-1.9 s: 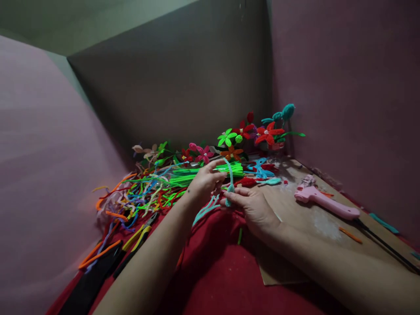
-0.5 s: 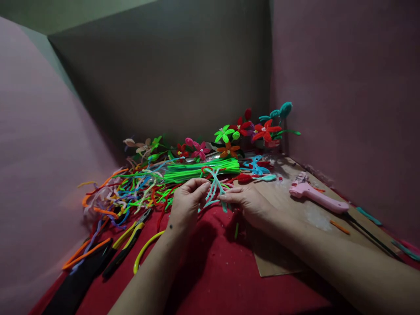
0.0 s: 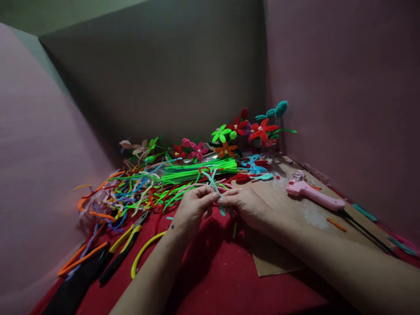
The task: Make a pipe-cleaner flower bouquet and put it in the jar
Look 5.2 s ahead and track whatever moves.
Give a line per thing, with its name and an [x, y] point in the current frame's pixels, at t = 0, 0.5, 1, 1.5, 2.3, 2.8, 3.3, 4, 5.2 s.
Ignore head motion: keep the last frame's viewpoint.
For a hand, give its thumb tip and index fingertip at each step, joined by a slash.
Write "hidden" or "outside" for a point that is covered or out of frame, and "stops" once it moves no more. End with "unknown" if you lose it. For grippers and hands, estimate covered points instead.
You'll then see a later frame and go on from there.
light teal pipe-cleaner petal: [218, 194] [223, 188] [221, 195] [218, 196] [224, 189] [226, 190] [226, 193] stops
left hand: [221, 194]/[217, 201] [215, 186]/[208, 178] [222, 195]/[218, 198] [221, 194]/[215, 200] [229, 199]/[228, 206] [229, 201]/[226, 211] [232, 204]/[230, 215] [165, 178]/[162, 173] [191, 172]/[198, 161]
right hand: [218, 203]/[225, 208] [222, 194]/[227, 198] [221, 202]/[224, 206] [219, 200]/[227, 208] [223, 189]/[223, 192] [224, 187]/[226, 192] [224, 188]/[226, 189] [226, 187]/[227, 188] [223, 192]/[226, 198]

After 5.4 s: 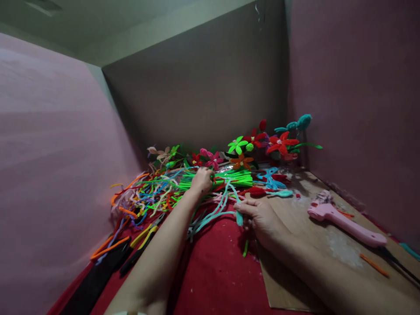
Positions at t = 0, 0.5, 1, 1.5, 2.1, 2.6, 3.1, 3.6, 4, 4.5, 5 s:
light teal pipe-cleaner petal: [238, 209] [234, 212] [232, 216] [229, 216] [238, 215] [240, 213] [239, 215] [237, 214] [241, 220] [235, 213] [237, 211]
left hand: [209, 179]/[217, 172] [224, 205]/[227, 204] [231, 208]/[230, 216] [221, 199]/[219, 200] [230, 224]/[237, 224] [231, 217]/[235, 215] [245, 224]/[243, 230] [245, 225]/[236, 237] [249, 238]/[238, 245] [240, 224]/[231, 240] [233, 223]/[238, 222]
right hand: [235, 205]/[239, 212] [231, 210]/[236, 218] [228, 218]/[232, 223] [228, 221]/[231, 225] [236, 207]/[237, 210] [238, 203]/[238, 204] [238, 207]/[240, 209] [236, 207]/[240, 210] [236, 208]/[238, 208] [234, 212]/[239, 216] [237, 207]/[241, 209]

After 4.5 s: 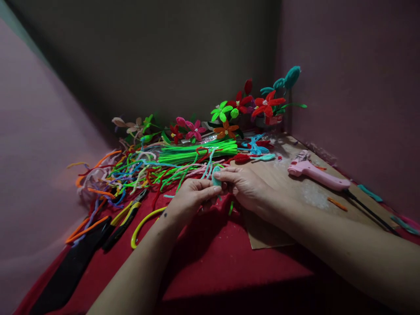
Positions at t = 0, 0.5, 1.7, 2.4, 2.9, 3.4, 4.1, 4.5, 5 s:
left hand: [222, 187]/[214, 202] [214, 187]/[220, 185] [216, 185]/[211, 173] [219, 187]/[214, 174] [218, 182]/[215, 177] [216, 182]/[211, 178] [222, 187]/[222, 188] [223, 195]/[218, 195] [220, 183]/[221, 184]
right hand: [215, 176]/[221, 180] [219, 172]/[223, 173] [216, 173]/[221, 181] [216, 175]/[223, 181] [216, 175]/[221, 182] [214, 177]/[219, 180] [218, 171]/[219, 171] [220, 169]/[223, 172] [219, 171]/[223, 175]

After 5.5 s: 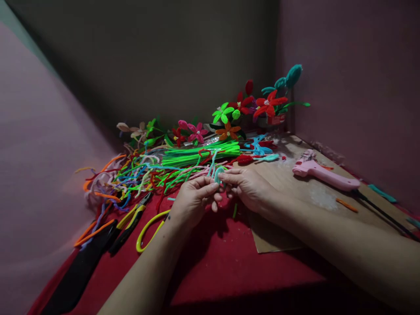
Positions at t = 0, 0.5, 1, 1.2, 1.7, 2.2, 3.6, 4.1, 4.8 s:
left hand: [221, 185]/[219, 187] [218, 182]/[215, 187] [219, 185]/[214, 187] [220, 188]/[216, 190] [219, 184]/[220, 183] [220, 185]/[218, 187] [218, 186]/[213, 182] [217, 184]/[209, 182] [216, 181]/[205, 178]
right hand: [218, 177]/[221, 180] [220, 179]/[223, 179] [217, 181]/[223, 184] [219, 182]/[222, 187] [218, 178]/[225, 183] [219, 183]/[224, 188] [222, 188]/[223, 188] [222, 188]/[220, 191] [215, 182]/[218, 193]

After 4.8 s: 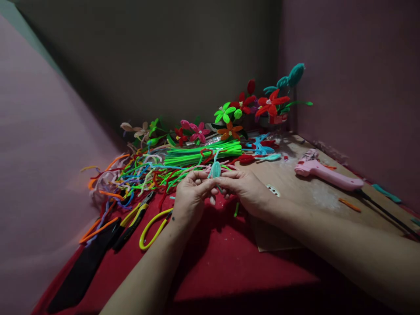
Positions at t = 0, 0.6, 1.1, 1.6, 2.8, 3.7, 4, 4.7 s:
light teal pipe-cleaner petal: [216, 170] [213, 175] [211, 180] [210, 182] [213, 178] [213, 177] [212, 177] [212, 181]
left hand: [217, 179]/[207, 177] [215, 181]/[217, 178] [213, 178]/[213, 177] [218, 183]/[211, 191] [217, 181]/[216, 186] [216, 180]/[211, 189] [216, 179]/[212, 187] [215, 178]/[212, 185]
right hand: [216, 181]/[219, 191] [216, 185]/[220, 195] [214, 191]/[221, 199] [212, 195]/[223, 202] [214, 189]/[223, 199] [213, 187]/[216, 194] [212, 186]/[216, 193] [212, 190]/[218, 197]

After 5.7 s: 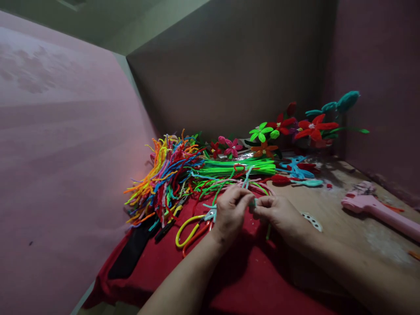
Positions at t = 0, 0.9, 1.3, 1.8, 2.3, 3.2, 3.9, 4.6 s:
light teal pipe-cleaner petal: [251, 201] [248, 202] [247, 199] [249, 204] [250, 202] [257, 192] [259, 194] [260, 196]
left hand: [249, 194]/[251, 199] [250, 199]/[246, 206] [251, 200]/[247, 208] [251, 204]/[251, 203] [251, 200]/[250, 204] [248, 189]/[247, 192] [259, 202]/[256, 206] [254, 203]/[255, 208]
right hand: [249, 209]/[257, 216] [248, 214]/[256, 219] [249, 213]/[254, 222] [249, 215]/[258, 222] [248, 212]/[259, 219] [254, 199]/[256, 200] [258, 195]/[263, 200] [255, 198]/[257, 203]

